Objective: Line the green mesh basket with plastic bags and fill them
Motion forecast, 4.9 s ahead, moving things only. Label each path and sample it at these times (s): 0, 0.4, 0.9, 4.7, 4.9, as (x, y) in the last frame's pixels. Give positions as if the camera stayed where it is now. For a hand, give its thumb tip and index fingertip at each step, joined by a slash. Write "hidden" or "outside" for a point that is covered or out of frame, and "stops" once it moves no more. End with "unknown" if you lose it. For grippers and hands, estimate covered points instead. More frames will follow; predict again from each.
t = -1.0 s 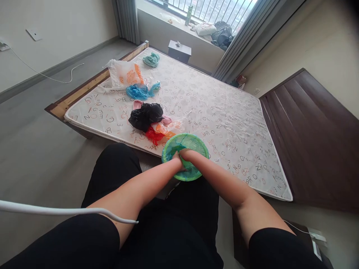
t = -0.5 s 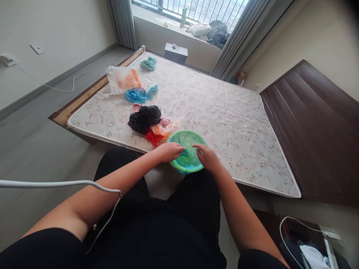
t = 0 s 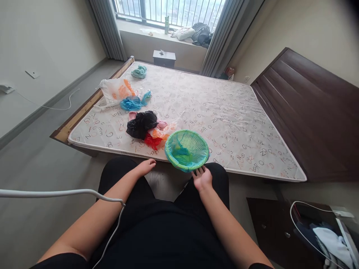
left hand: (156, 165)/(156, 164) (157, 170)/(156, 171) (158, 177)/(150, 182) (134, 129)/(133, 129) unknown
right hand: (204, 167)/(202, 164) (193, 170)/(193, 168) (187, 173)/(191, 178) (227, 194)/(231, 208) (228, 194)/(232, 208)

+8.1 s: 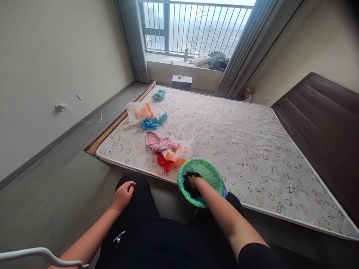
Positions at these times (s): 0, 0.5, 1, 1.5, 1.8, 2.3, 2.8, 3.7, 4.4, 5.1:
left hand: (133, 185)/(135, 185) (131, 193)/(133, 190) (129, 197)/(141, 192) (127, 197)/(139, 190) (127, 196)/(140, 189) (128, 196)/(141, 189) (128, 196)/(140, 189) (128, 196)/(140, 189) (139, 183)/(141, 183) (184, 176)/(181, 171)
right hand: (186, 176)/(187, 173) (231, 207)/(227, 200) (231, 259)/(223, 237) (229, 249)/(220, 229) (230, 249)/(219, 229) (230, 251)/(220, 231) (231, 249)/(220, 230) (232, 252)/(221, 231) (221, 182)/(224, 182) (224, 168)/(224, 167)

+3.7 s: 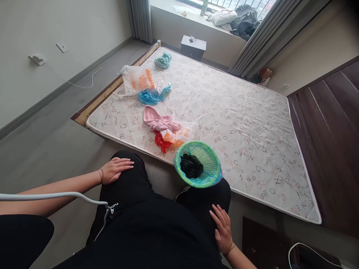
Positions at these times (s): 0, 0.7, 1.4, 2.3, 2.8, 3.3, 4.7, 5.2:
green mesh basket: (197, 164) (198, 164) (199, 164) (204, 167) (201, 173) (198, 175) (196, 170) (196, 170)
blue plastic bag with red drawstring: (199, 166) (199, 165) (199, 164) (207, 167) (202, 173) (198, 175) (198, 160) (195, 160)
left hand: (120, 174)/(133, 167) (132, 162)/(134, 162) (182, 161)/(178, 155) (182, 165)/(180, 164) (183, 167)/(181, 166) (178, 167)/(178, 165) (179, 163)/(179, 163) (198, 180)/(199, 170)
right hand: (216, 229)/(210, 213) (218, 170)/(220, 170) (226, 158)/(225, 156) (220, 172)/(221, 168) (217, 174)/(218, 169) (215, 175)/(216, 169) (220, 168)/(226, 166) (205, 173)/(204, 163)

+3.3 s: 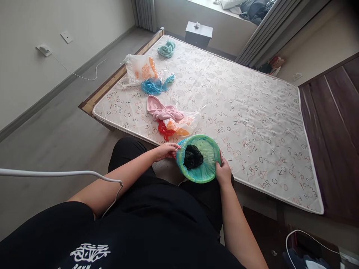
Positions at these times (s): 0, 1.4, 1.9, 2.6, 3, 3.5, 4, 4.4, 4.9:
green mesh basket: (199, 158) (197, 151) stops
blue plastic bag with red drawstring: (199, 159) (199, 144) (196, 142) (194, 145) (194, 146) (195, 150) (195, 155) (195, 155) (193, 153)
left hand: (180, 151)/(180, 149) (180, 146)/(180, 147) (199, 162)/(201, 154) (182, 140)/(182, 137) (183, 144)/(182, 142) (183, 150)/(184, 149) (184, 151)/(183, 150) stops
right hand: (217, 162)/(218, 156) (221, 153)/(227, 152) (205, 154)/(205, 146) (194, 162)/(193, 163) (194, 165)/(191, 162) (196, 161)/(192, 161) (215, 155)/(216, 150) (214, 143)/(211, 142) (208, 135)/(206, 135)

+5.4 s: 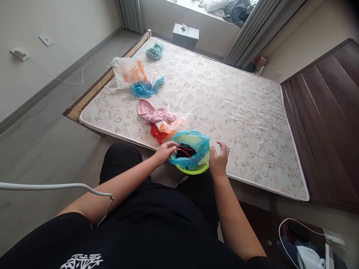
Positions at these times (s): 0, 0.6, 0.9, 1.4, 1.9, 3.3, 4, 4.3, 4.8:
blue plastic bag with red drawstring: (190, 150) (189, 150) (191, 151) (193, 152) (195, 157) (188, 155) (187, 154) (189, 156) (187, 159)
left hand: (179, 148)/(178, 147) (177, 151)/(175, 149) (164, 130)/(162, 134) (164, 120)/(167, 112) (199, 152)/(197, 150) unknown
right hand: (213, 146)/(215, 141) (212, 150)/(209, 148) (231, 153)/(227, 159) (240, 151)/(235, 159) (196, 156)/(198, 137) (198, 158)/(187, 154) (186, 162)/(184, 165) (190, 160)/(189, 154) (188, 152)/(183, 152)

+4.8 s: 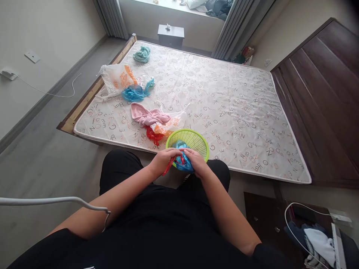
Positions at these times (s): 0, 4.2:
green mesh basket: (188, 149) (181, 151)
blue plastic bag with red drawstring: (183, 158) (117, 131)
left hand: (180, 156)/(183, 156) (163, 154)/(165, 152)

